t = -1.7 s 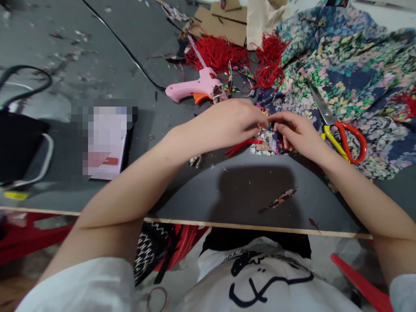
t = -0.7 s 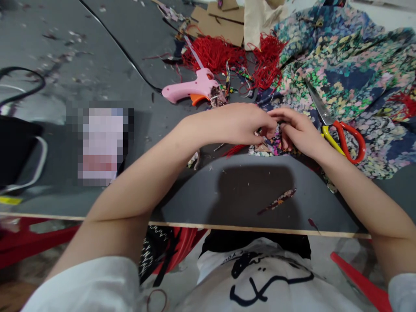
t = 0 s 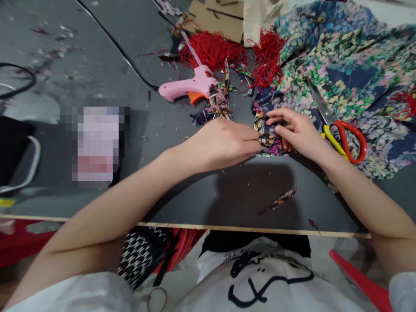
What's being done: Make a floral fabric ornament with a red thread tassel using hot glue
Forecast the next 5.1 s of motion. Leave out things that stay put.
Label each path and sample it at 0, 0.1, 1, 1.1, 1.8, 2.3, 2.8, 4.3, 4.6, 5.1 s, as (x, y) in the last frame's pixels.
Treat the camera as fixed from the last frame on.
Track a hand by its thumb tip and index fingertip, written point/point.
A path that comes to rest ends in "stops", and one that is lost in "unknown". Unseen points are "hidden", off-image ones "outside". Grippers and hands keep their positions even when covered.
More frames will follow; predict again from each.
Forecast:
small floral fabric piece: (269, 139) (268, 139) (261, 141) (261, 141) (264, 138) (264, 139) (263, 141) (260, 144) stops
left hand: (256, 148)/(251, 153) (254, 150)/(250, 155) (251, 154)/(248, 157) (251, 154)/(253, 152) (252, 161)/(259, 152) (250, 160)/(257, 149) (249, 160)/(254, 152) (251, 160)/(251, 152) stops
right hand: (276, 130)/(264, 118) (274, 132)/(263, 120) (263, 150)/(252, 138) (264, 150)/(252, 137) (266, 145)/(256, 129) (266, 146)/(256, 129) (266, 146)/(256, 138) (259, 149)/(252, 136) stops

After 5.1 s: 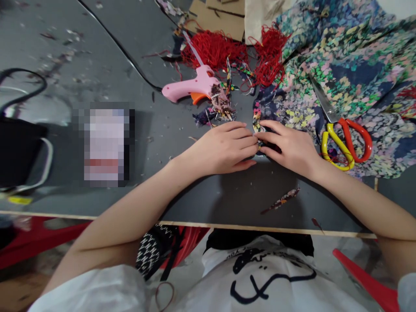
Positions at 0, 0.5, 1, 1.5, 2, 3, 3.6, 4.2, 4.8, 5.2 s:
left hand: (255, 160)/(254, 151) (255, 158)/(254, 151) (255, 157)/(254, 150) (256, 157)/(254, 150) (255, 157)/(255, 151) (252, 160)/(255, 154) (252, 161)/(254, 154) (254, 160)/(263, 147) (254, 157)/(260, 142) (254, 157)/(259, 144)
right hand: (262, 146)/(254, 135) (268, 145)/(255, 135) (272, 145)/(256, 134) (275, 146)/(258, 131) (269, 145)/(257, 127) (259, 147)/(257, 124) (263, 140)/(259, 131) (268, 141)/(265, 142) (268, 142)/(259, 135) (269, 143)/(261, 142)

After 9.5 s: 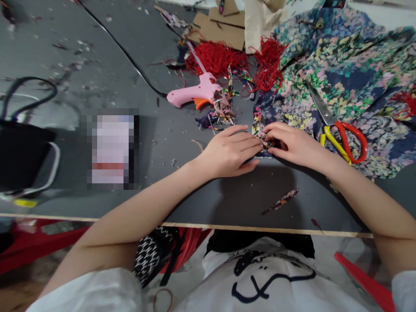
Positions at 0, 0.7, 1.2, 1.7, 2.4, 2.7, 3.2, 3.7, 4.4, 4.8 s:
left hand: (258, 159)/(265, 148) (255, 158)/(259, 151) (254, 157)/(256, 153) (254, 161)/(259, 154) (256, 163)/(267, 154) (254, 163)/(264, 153) (254, 164)/(261, 153) (257, 167)/(262, 149) (256, 162)/(261, 150) (253, 159)/(259, 151)
right hand: (270, 149)/(264, 144) (266, 145)/(262, 144) (263, 144)/(260, 144) (267, 147)/(261, 145) (274, 148)/(261, 137) (272, 147)/(260, 140) (271, 149)/(260, 141) (271, 148)/(260, 142) (270, 148)/(259, 142) (271, 149)/(260, 147)

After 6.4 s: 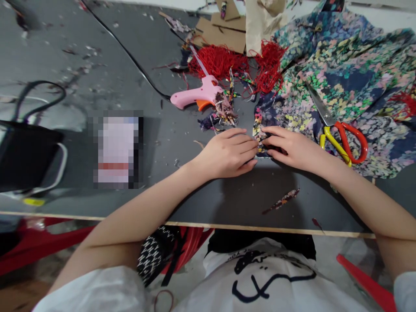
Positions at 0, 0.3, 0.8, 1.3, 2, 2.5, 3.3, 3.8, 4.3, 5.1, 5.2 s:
small floral fabric piece: (263, 144) (262, 144) (261, 145) (261, 145) (267, 143) (270, 144) (271, 147) (271, 147) (264, 149) (279, 153) (270, 157)
left hand: (255, 159)/(259, 152) (256, 159)/(259, 151) (257, 160)/(259, 151) (258, 159)/(259, 150) (258, 153)/(263, 145) (257, 163)/(266, 152) (258, 162)/(266, 155) (255, 161)/(261, 157) (257, 158)/(264, 143) (158, 103)/(216, 110) (201, 104)/(239, 115)
right hand: (269, 150)/(260, 147) (271, 149)/(260, 147) (272, 148)/(256, 140) (272, 151)/(261, 146) (277, 152)/(269, 147) (285, 154)/(277, 156) (283, 159)/(275, 159) (282, 155)/(277, 157) (273, 151)/(267, 151) (283, 150)/(285, 152) (280, 140)/(276, 140)

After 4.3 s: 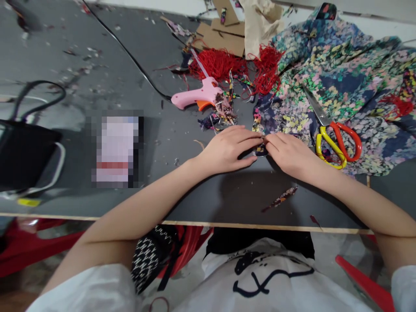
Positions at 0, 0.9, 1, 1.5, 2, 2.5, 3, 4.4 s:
small floral fabric piece: (263, 147) (277, 150) (268, 154) stops
left hand: (256, 157)/(262, 142) (166, 98)/(217, 108) (204, 102)/(239, 113) (224, 115)/(259, 122) (226, 124)/(256, 127) (259, 151)/(264, 138) (256, 150)/(263, 133) (258, 153)/(267, 135)
right hand: (271, 150)/(265, 150) (281, 148)/(283, 150) (278, 138)/(274, 139) (261, 151)/(262, 155) (268, 141)/(267, 146) (268, 145)/(270, 150) (270, 144)/(272, 149) (274, 140)/(264, 140)

